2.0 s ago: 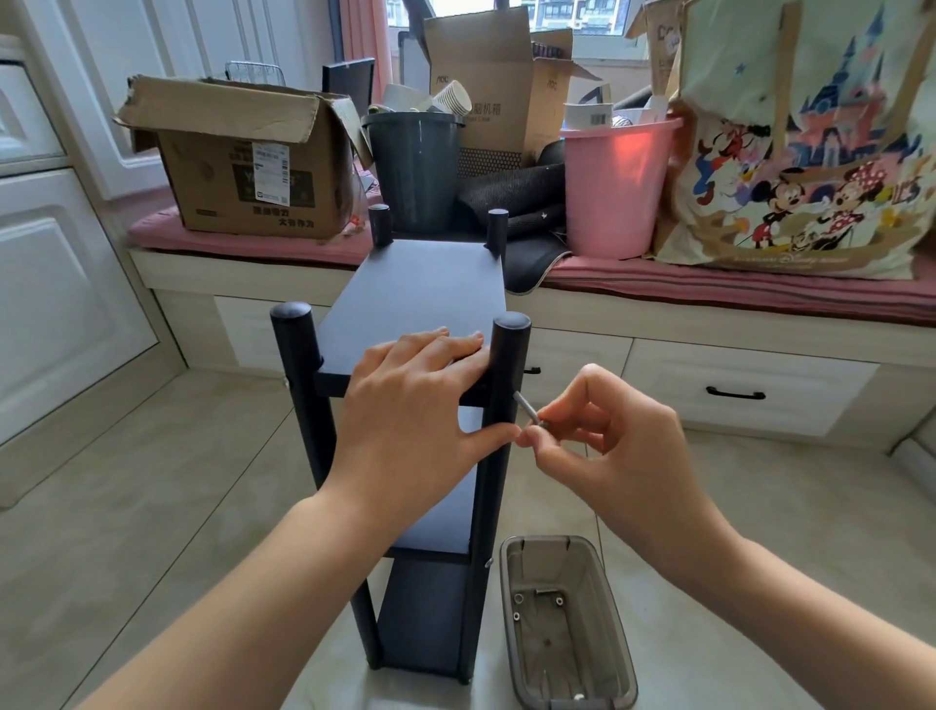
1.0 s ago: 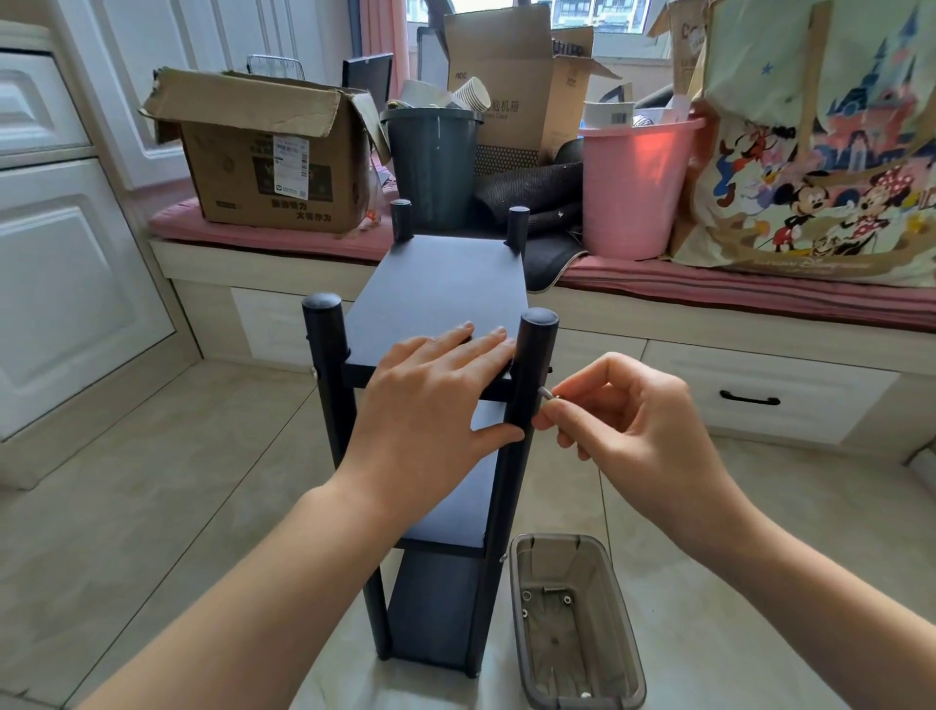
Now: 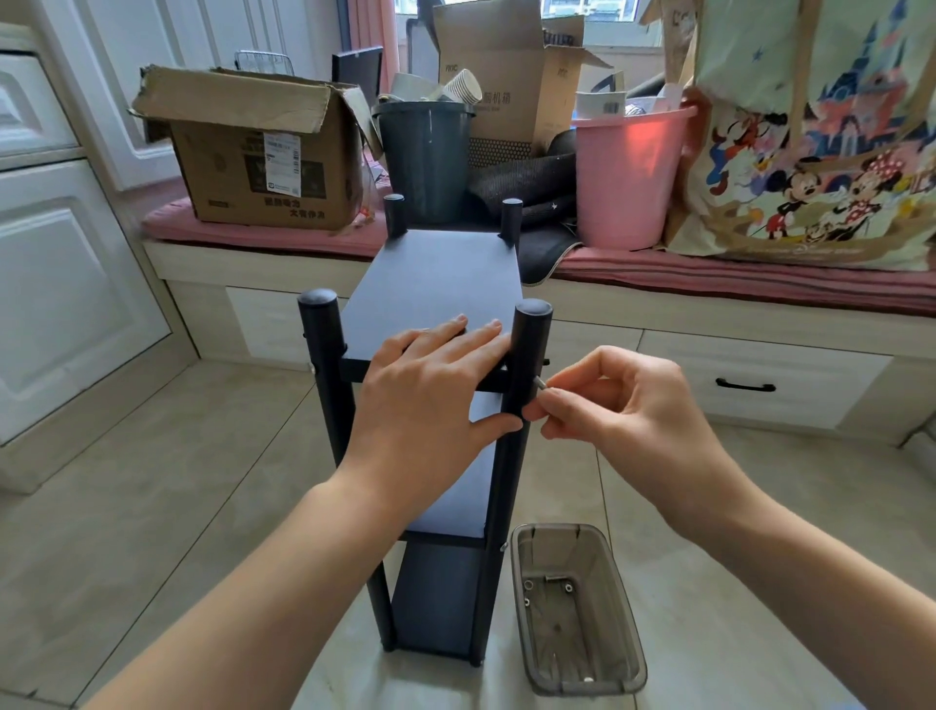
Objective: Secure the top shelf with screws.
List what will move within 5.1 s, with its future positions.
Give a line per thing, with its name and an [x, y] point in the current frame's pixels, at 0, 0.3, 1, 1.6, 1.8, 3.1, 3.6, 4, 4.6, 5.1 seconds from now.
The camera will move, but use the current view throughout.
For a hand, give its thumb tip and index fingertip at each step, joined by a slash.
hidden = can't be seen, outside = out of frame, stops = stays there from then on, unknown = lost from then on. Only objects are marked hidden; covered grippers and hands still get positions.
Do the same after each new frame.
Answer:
left hand: [515, 423]/[503, 332] [514, 427]/[502, 334] [518, 424]/[505, 331] [470, 392]/[476, 331] [460, 380]/[475, 336] [468, 378]/[477, 334] [457, 368]/[474, 329] [467, 370]/[484, 332] [462, 368]/[481, 329] [464, 373]/[484, 321]
right hand: [543, 397]/[550, 397] [540, 399]/[554, 398] [537, 390]/[544, 392] [529, 390]/[510, 339] [533, 392]/[509, 344] [527, 395]/[527, 382] [531, 387]/[524, 386] [531, 369]/[545, 410] [534, 385]/[556, 399] [537, 372]/[541, 394]

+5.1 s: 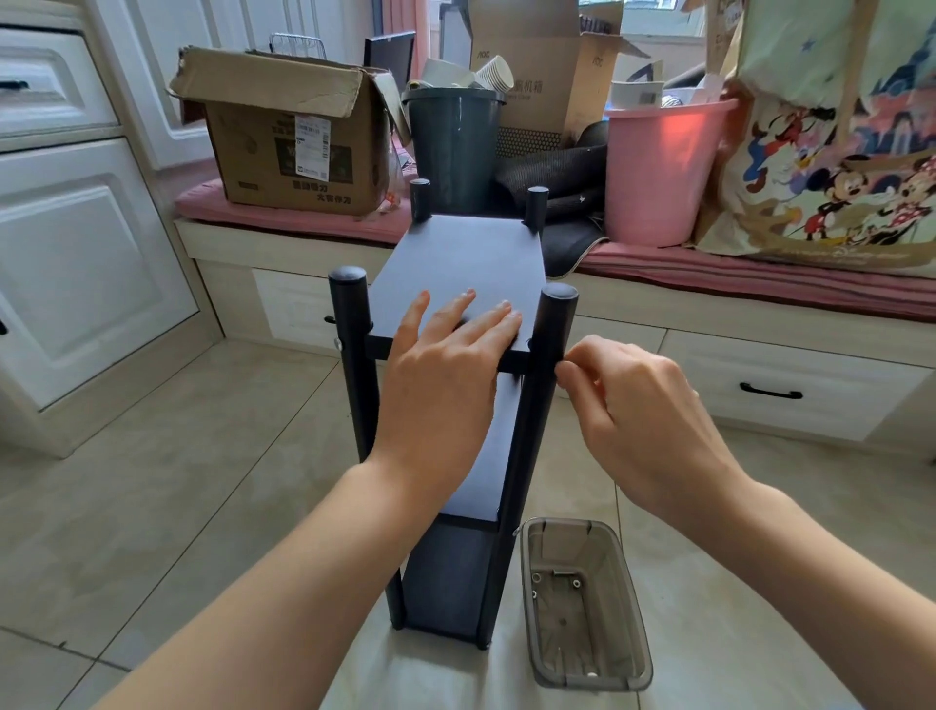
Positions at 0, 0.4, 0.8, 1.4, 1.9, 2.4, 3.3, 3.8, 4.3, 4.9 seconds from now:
left hand: [486, 360]/[509, 309] [494, 351]/[488, 379] [531, 341]/[543, 352] [525, 337]/[535, 340] [520, 338]/[533, 343] [516, 337]/[528, 344] [488, 332]/[470, 344] [558, 370]/[514, 318] [553, 361]/[528, 321] [547, 363]/[518, 324]
right hand: [560, 362]/[563, 384] [559, 365]/[562, 317] [559, 364]/[537, 327] [551, 369]/[540, 323] [553, 357]/[557, 368] [549, 364]/[556, 361] [542, 364]/[519, 327] [554, 362]/[557, 350] [528, 311]/[502, 337] [531, 326]/[505, 346]

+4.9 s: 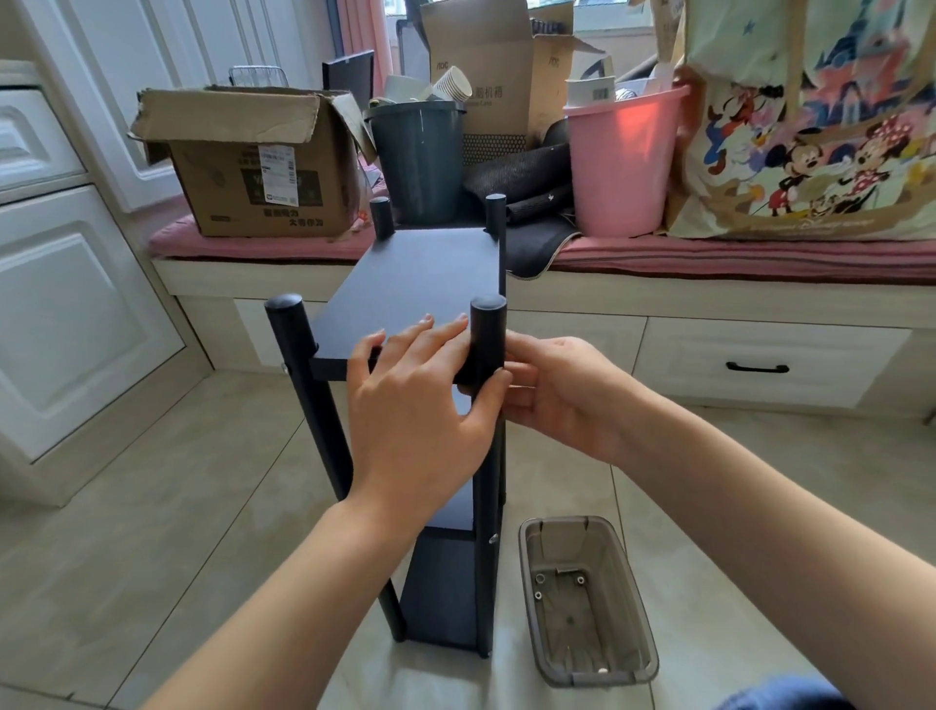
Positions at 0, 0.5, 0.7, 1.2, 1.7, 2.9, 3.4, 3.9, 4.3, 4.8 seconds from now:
black three-tier shelf rack: [431, 439] [458, 432] [467, 429] [490, 405] [492, 407] [412, 451] [301, 439] [257, 471] [266, 514] [260, 546]
left hand: [503, 369]/[475, 334] [508, 361]/[477, 332] [511, 360]/[479, 332] [507, 362]/[488, 340] [508, 363]/[489, 346] [478, 351]/[457, 267] [231, 331]/[174, 261] [93, 452]/[41, 415] [99, 601]/[47, 582] [110, 680]/[58, 676]
right hand: [487, 334]/[466, 356] [579, 502]/[573, 505] [571, 571]/[568, 575] [544, 591]/[540, 586] [537, 585]/[535, 585] [492, 425]/[480, 442] [347, 409]/[336, 427] [250, 449]/[249, 465] [245, 533]/[248, 547] [232, 592]/[240, 606]

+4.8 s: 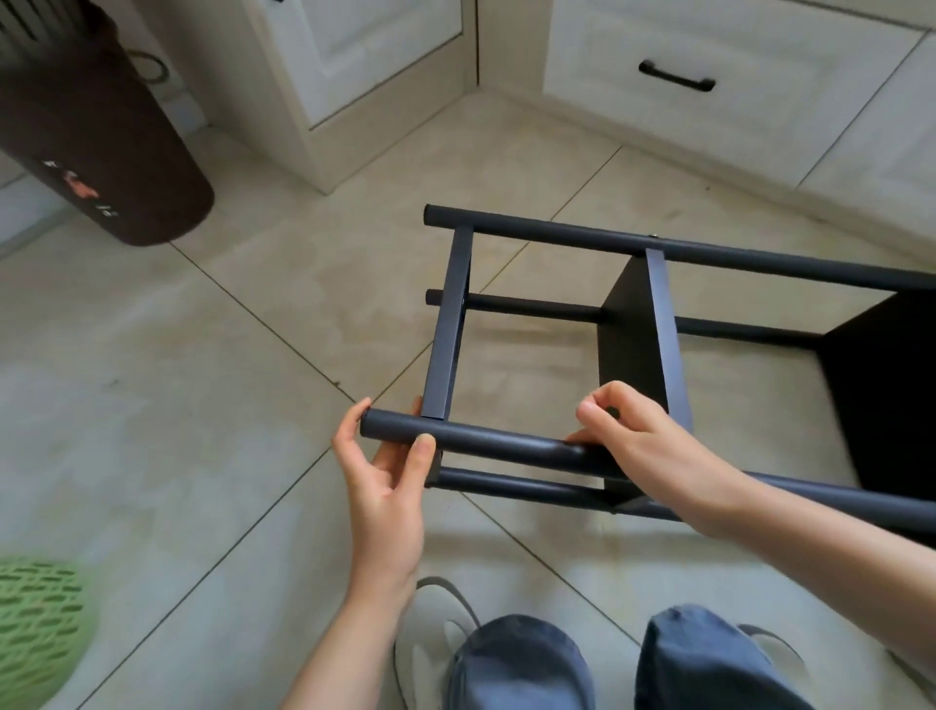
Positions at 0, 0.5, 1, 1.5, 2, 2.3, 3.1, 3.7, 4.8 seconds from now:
black three-tier shelf rack: [643, 359] [629, 377] [630, 373] [626, 363] [614, 359] stops
left hand: [426, 434]/[375, 399] [429, 474]/[387, 434] [424, 492]/[403, 454] [427, 495]/[459, 391] [439, 485]/[462, 396] [435, 482]/[452, 391] [437, 481]/[463, 412] stops
right hand: [574, 398]/[574, 418] [559, 425]/[563, 441] [497, 438]/[490, 436] [462, 447]/[457, 442] [447, 452]/[447, 453] [439, 450]/[443, 454] [429, 465]/[439, 467] [430, 454]/[433, 466] [424, 462]/[428, 470]

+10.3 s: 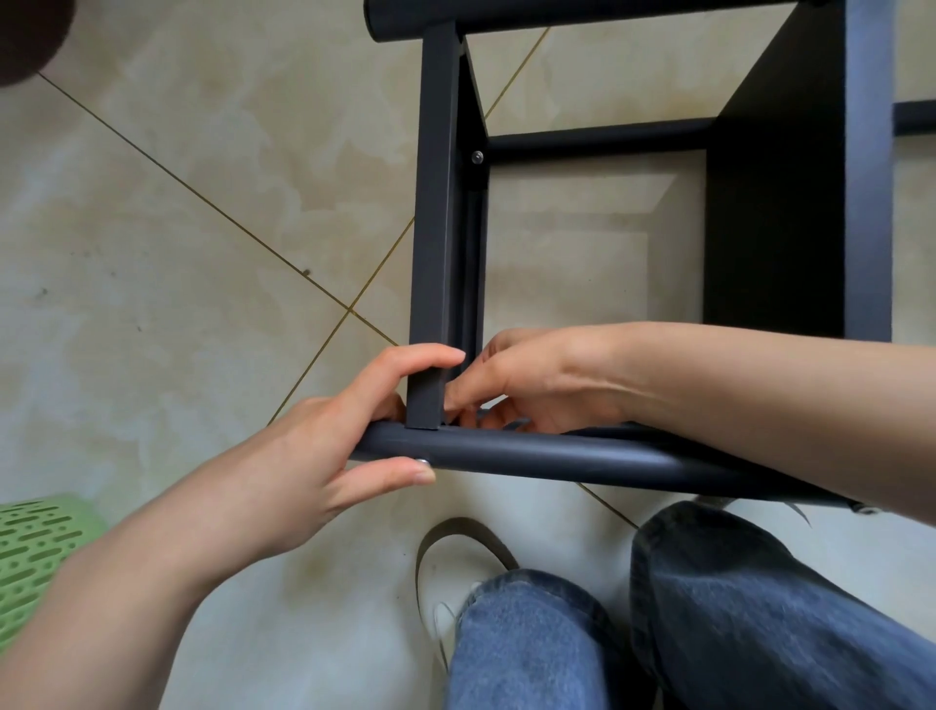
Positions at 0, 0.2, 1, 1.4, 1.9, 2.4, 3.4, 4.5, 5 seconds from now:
black three-tier shelf rack: [794, 220] [794, 215] [802, 218] [839, 216] [851, 252] [855, 237] hidden hidden hidden
left hand: [439, 475]/[463, 356] [438, 477]/[464, 354] [441, 461]/[457, 350] [435, 463]/[455, 341] [422, 425]/[400, 380] [437, 367]/[431, 361] unknown
right hand: [432, 413]/[443, 424] [434, 414]/[450, 421] [437, 410]/[441, 418] [477, 415]/[459, 432] [581, 464]/[570, 440] [608, 452]/[595, 435] unknown

